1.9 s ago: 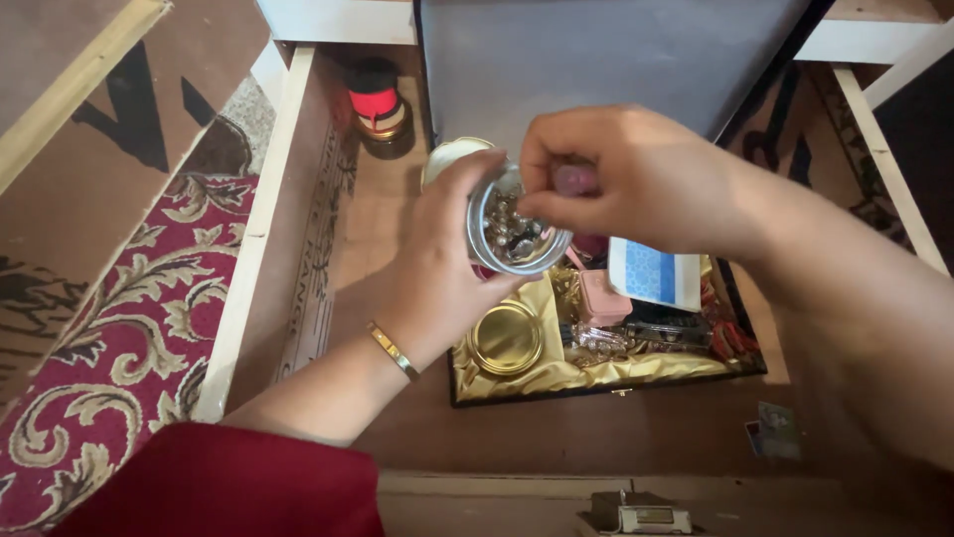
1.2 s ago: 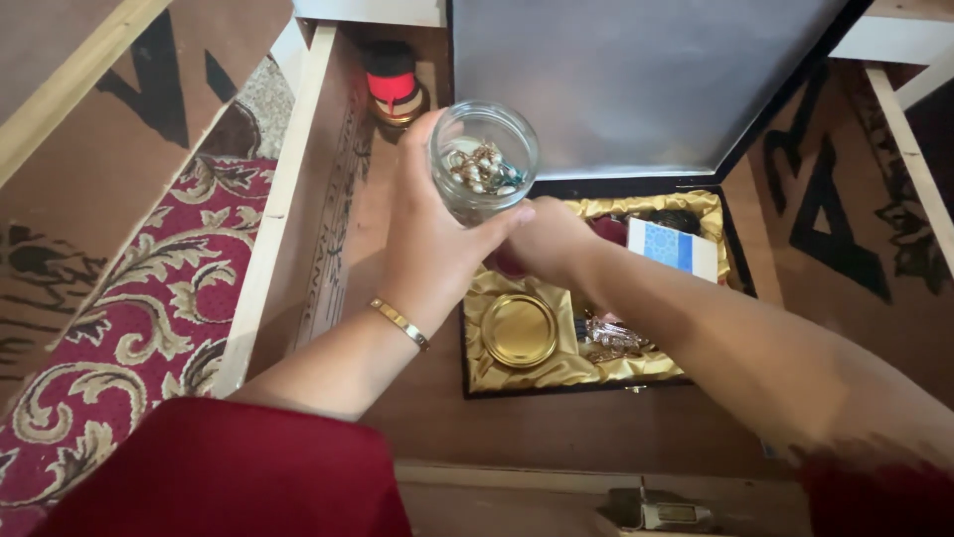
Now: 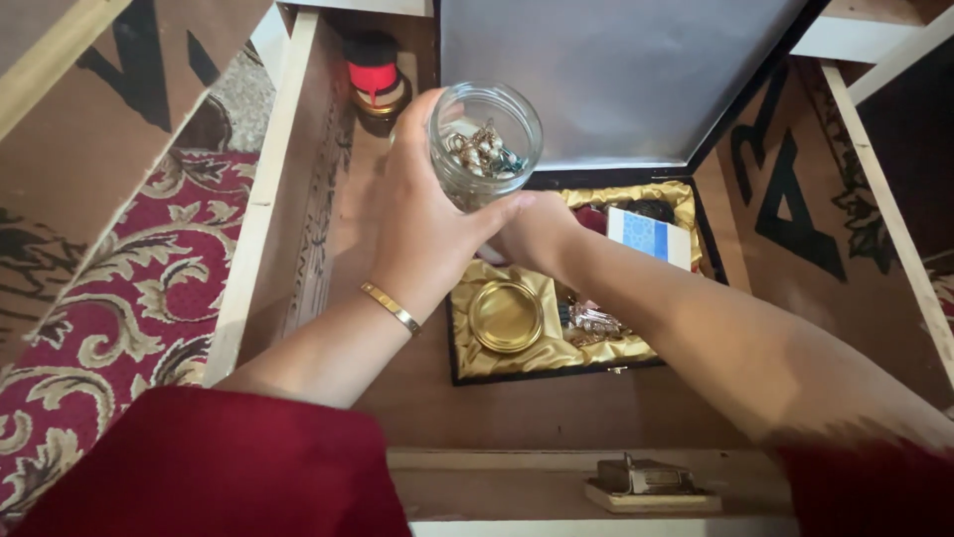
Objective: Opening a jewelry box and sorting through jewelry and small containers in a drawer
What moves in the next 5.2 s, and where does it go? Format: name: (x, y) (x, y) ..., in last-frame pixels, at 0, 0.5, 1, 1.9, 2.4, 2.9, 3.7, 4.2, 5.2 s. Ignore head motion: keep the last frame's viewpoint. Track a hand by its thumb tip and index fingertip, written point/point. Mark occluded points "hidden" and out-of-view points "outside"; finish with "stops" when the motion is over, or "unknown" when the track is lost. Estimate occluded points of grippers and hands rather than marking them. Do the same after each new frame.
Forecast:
glass jar of jewelry: (484, 145) (493, 153) (499, 184) (515, 189) (525, 193) (558, 224) (511, 194) (482, 183) (484, 165)
gold jar lid: (475, 137) (475, 137) (475, 137) (475, 137) (475, 137) (475, 137) (524, 164) (494, 157) (495, 147)
left hand: (530, 202)/(441, 94) (539, 213)/(453, 101) (539, 243)/(481, 131) (552, 255)/(497, 138) (563, 260)/(511, 141) (582, 306)/(563, 151) (567, 227)/(540, 147) (533, 203)/(524, 168) (528, 180)/(512, 143)
right hand: (493, 258)/(503, 228) (496, 249)/(515, 254) (567, 227)/(580, 208) (588, 238)/(572, 233) (570, 199)/(564, 224) (558, 121)/(496, 166) (510, 215)/(476, 136) (472, 192)/(457, 116) (467, 174)/(463, 102)

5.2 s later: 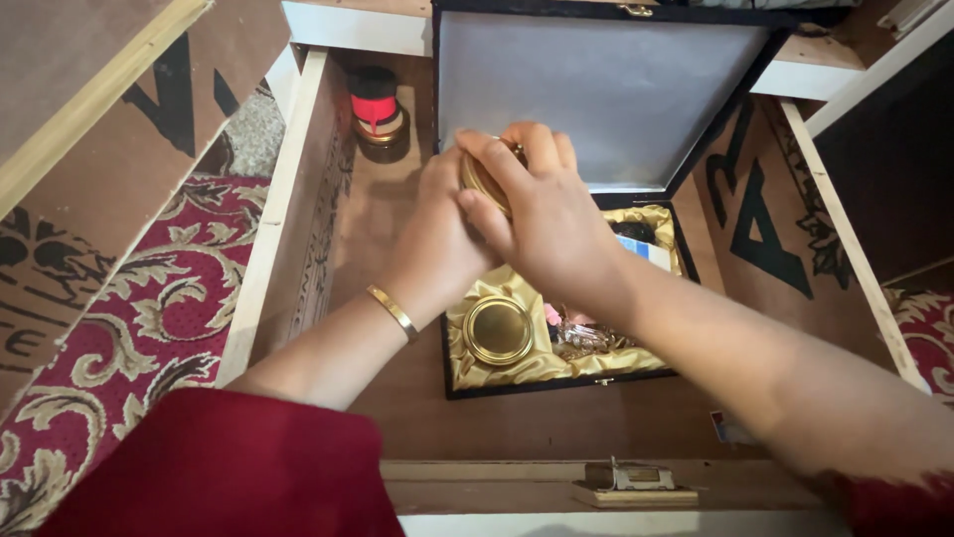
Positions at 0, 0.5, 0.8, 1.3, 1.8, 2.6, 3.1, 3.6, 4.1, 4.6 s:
glass jar of jewelry: (480, 191) (456, 173) (452, 185) (462, 195) (479, 204) (501, 270) stops
gold jar lid: (490, 175) (465, 156) (459, 168) (471, 176) (491, 186) (499, 259) stops
small round pink container: (567, 265) (567, 265) (567, 265) (567, 265) (567, 265) (567, 265) (567, 265) (567, 265) (552, 248) (550, 245)
round purple lid: hidden hidden hidden hidden hidden hidden (557, 264) (616, 228) (554, 235) (557, 235)
left hand: (521, 204)/(506, 172) (499, 178)/(484, 163) (500, 209)/(469, 160) (495, 206)/(469, 152) (496, 253)/(451, 145) (462, 216)/(454, 167) (526, 215)/(536, 202) (539, 248)/(542, 225) (510, 252)/(519, 234) (499, 218)/(517, 217)
right hand: (465, 199)/(462, 135) (443, 178)/(440, 121) (438, 199)/(428, 124) (448, 193)/(453, 128) (463, 215)/(476, 159) (485, 269)/(484, 218) (561, 262)/(557, 243) (580, 221)/(595, 223) (545, 248)/(549, 221) (559, 275)/(543, 235)

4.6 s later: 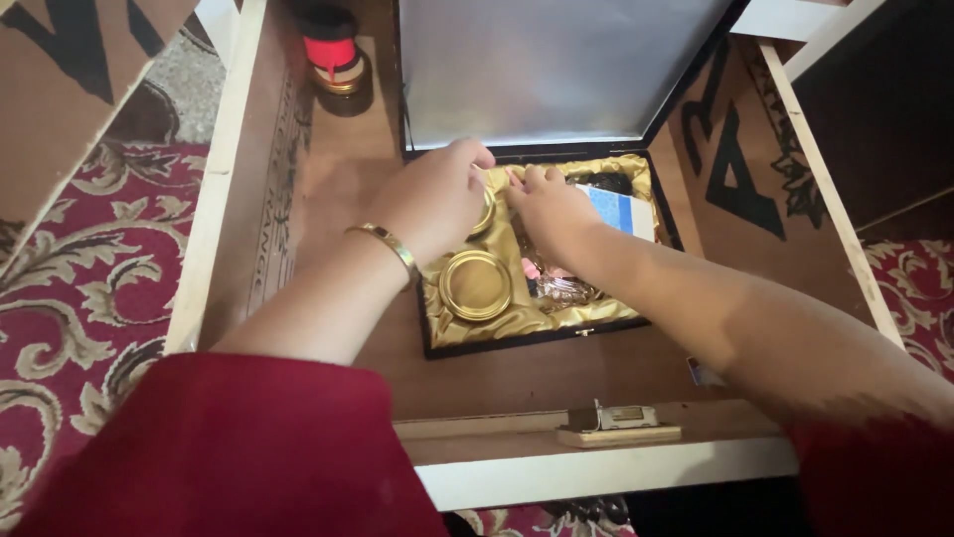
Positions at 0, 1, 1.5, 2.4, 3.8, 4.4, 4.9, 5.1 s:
small round pink container: (524, 201) (520, 187) (468, 221) (490, 214) stops
round purple lid: (545, 189) (563, 183) (478, 206) (498, 204) stops
small pink rectangular box: (560, 262) (560, 262) (560, 262) (567, 225) (484, 249) stops
blue and white packet: (617, 213) (617, 213) (617, 213) (617, 213) (605, 247) (503, 122) (357, 261) (353, 268)
left hand: (471, 174)/(489, 173) (504, 167)/(517, 163) (453, 201)/(444, 194) (462, 188)/(459, 179) (435, 215)/(421, 214) (465, 118)/(473, 104) (341, 218)/(360, 203) (351, 194)/(350, 200)
right hand: (533, 235)/(516, 195) (504, 222)/(503, 140) (561, 264)/(535, 228) (574, 249)/(560, 196) (617, 242)/(615, 214) (580, 155)/(585, 178) (650, 233)/(652, 246) (640, 266)/(646, 247)

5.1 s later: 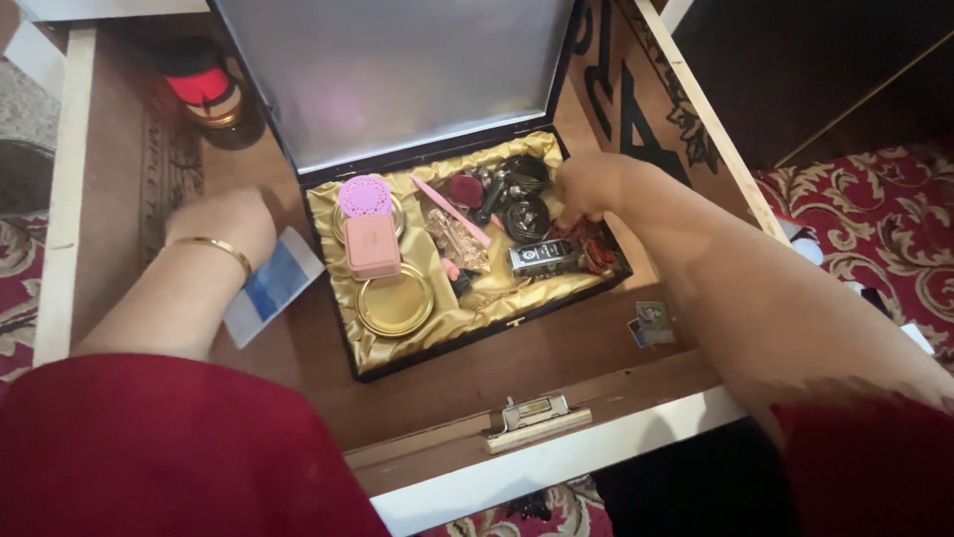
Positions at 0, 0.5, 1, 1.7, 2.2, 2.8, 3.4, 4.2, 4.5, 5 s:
bunch of red bangles: (593, 246) (508, 162) (389, 202) (390, 204) (389, 205) (386, 209) stops
bunch of black bangles: (525, 216) (525, 216) (525, 216) (529, 179) (532, 174) (561, 162) (524, 156) stops
left hand: (249, 213)/(257, 219) (416, 140)/(416, 117) (384, 159)/(417, 162) (383, 156)/(412, 164) (383, 156)/(412, 166) (371, 153)/(407, 172) stops
right hand: (566, 230)/(571, 211) (513, 141)/(506, 154) (539, 189)/(542, 187) (545, 159)/(542, 167) (537, 178)/(537, 148) (553, 152)/(585, 149) (529, 136)/(538, 151) (600, 192)/(590, 176) (574, 178)/(584, 171) (582, 207)/(581, 200)

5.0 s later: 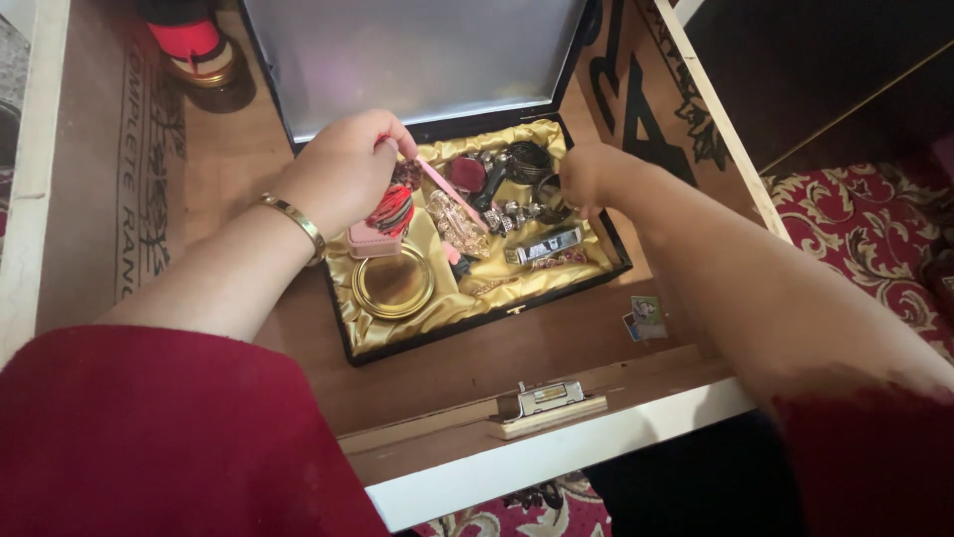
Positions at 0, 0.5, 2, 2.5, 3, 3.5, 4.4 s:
gold chain jewelry with pink stones: (531, 268) (531, 268) (531, 268) (527, 270) (518, 274) (495, 269) (495, 269)
left hand: (379, 141)/(411, 166) (381, 143)/(414, 167) (387, 152)/(410, 172) (390, 155)/(408, 175) (390, 155)/(409, 176) (393, 158)/(408, 177) (380, 149)/(409, 177)
right hand: (577, 210)/(576, 203) (562, 205)/(574, 204) (536, 236)/(523, 242) (498, 282)/(490, 282) (519, 289)/(504, 283) (513, 274)/(502, 271) (458, 238)/(458, 235)

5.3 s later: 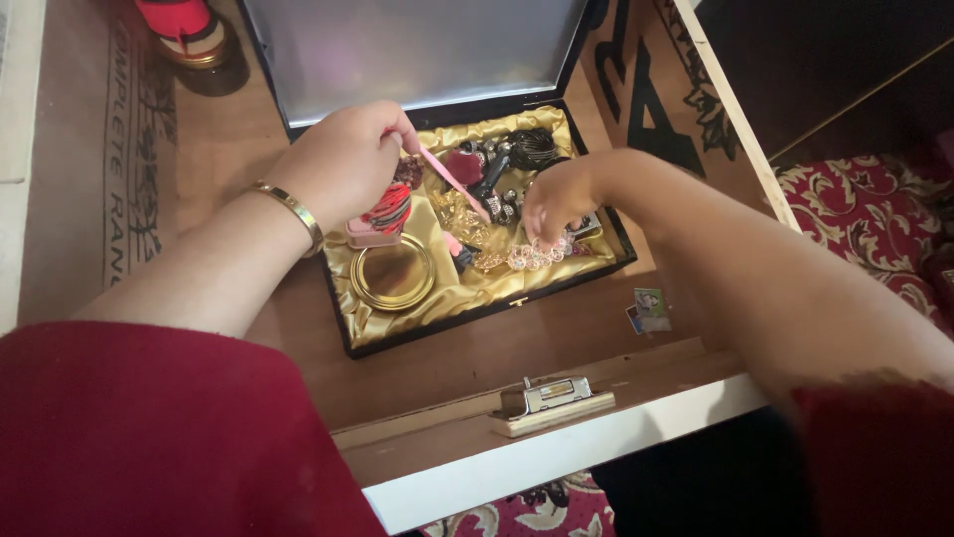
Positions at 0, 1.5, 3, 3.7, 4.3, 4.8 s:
pink tool with thin white tip: hidden hidden (483, 187) (477, 164) (476, 160) (495, 136)
left hand: (381, 134)/(413, 161) (399, 142)/(412, 162) (381, 136)/(409, 163) (379, 137)/(407, 164) (390, 145)/(401, 166) (393, 144)/(407, 162)
right hand: (544, 244)/(533, 244) (524, 229)/(522, 217) (518, 159)/(515, 150) (501, 182)/(497, 208) (505, 175)/(490, 168) (499, 168)/(505, 140)

